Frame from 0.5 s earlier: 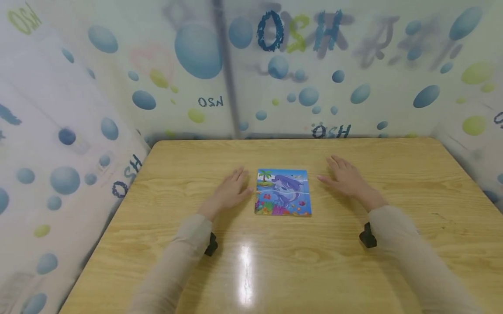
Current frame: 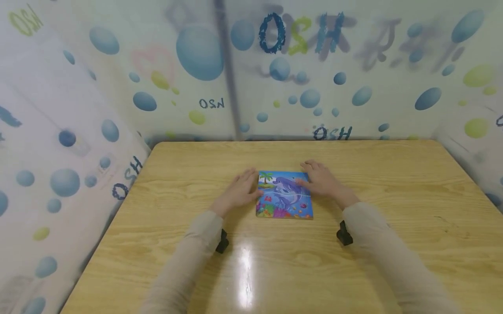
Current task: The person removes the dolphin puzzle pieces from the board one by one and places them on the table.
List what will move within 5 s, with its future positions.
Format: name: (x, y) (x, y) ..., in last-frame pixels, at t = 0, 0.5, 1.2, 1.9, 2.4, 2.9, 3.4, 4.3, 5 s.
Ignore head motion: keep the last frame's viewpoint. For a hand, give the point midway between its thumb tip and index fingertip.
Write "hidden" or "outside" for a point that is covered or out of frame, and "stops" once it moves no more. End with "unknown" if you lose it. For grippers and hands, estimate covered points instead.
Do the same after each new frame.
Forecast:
palm tree corner puzzle piece: (267, 178) (267, 178) (266, 178) (266, 177) (266, 177) (267, 176) (290, 165) (320, 174) (318, 177)
right hand: (294, 172) (274, 179) (264, 180) (265, 180) (264, 180) (262, 178) (285, 166) (320, 174) (320, 176)

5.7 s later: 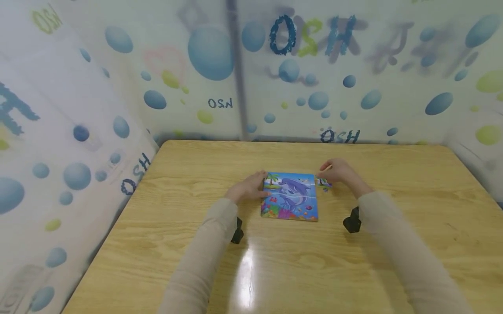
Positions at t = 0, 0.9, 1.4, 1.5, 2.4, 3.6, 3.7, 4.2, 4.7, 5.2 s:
dolphin back and sky puzzle piece: (290, 180) (290, 180) (290, 180) (290, 180) (285, 178) (288, 178) (288, 178) (290, 178) (301, 177) (334, 176)
right hand: (315, 173) (278, 182) (279, 182) (278, 183) (279, 181) (283, 180) (284, 180) (282, 180) (295, 179) (325, 180)

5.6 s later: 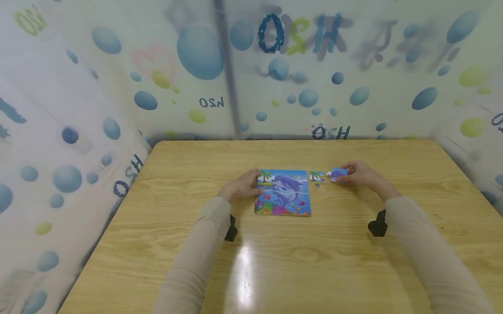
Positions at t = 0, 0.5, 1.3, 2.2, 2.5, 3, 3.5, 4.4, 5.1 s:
blue sky corner puzzle piece: (299, 177) (299, 177) (299, 177) (299, 177) (297, 177) (297, 176) (296, 175) (326, 166) (358, 174)
right hand: (333, 173) (332, 175) (323, 170) (288, 179) (289, 180) (288, 179) (289, 177) (321, 167) (356, 172)

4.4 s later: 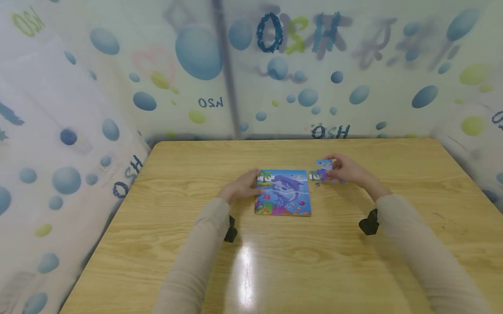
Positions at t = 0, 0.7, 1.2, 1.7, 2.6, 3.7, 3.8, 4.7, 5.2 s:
blue sky corner puzzle piece: (325, 166) (358, 173) (356, 175) stops
island and water puzzle piece: (266, 190) (266, 190) (266, 190) (266, 190) (266, 190) (264, 188) (264, 188) (271, 186) (301, 184)
right hand: (321, 166) (356, 171) (356, 173) unknown

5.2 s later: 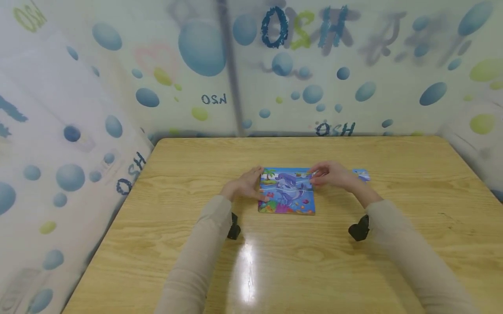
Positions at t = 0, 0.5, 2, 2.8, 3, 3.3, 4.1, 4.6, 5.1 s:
island and water puzzle piece: (306, 183) (325, 188) stops
right hand: (305, 178) (327, 184) (325, 184) (285, 181) (281, 183) (280, 186) (279, 185) (280, 185) (283, 182)

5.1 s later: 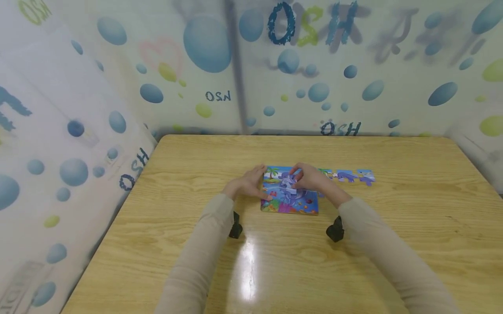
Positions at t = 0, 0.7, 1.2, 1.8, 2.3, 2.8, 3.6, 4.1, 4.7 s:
dolphin face center puzzle piece: (288, 184) (299, 183) (326, 183) (349, 191) stops
right hand: (287, 181) (297, 178) (323, 177) (348, 186) (349, 189) (349, 185) (312, 183) (300, 187) (299, 188)

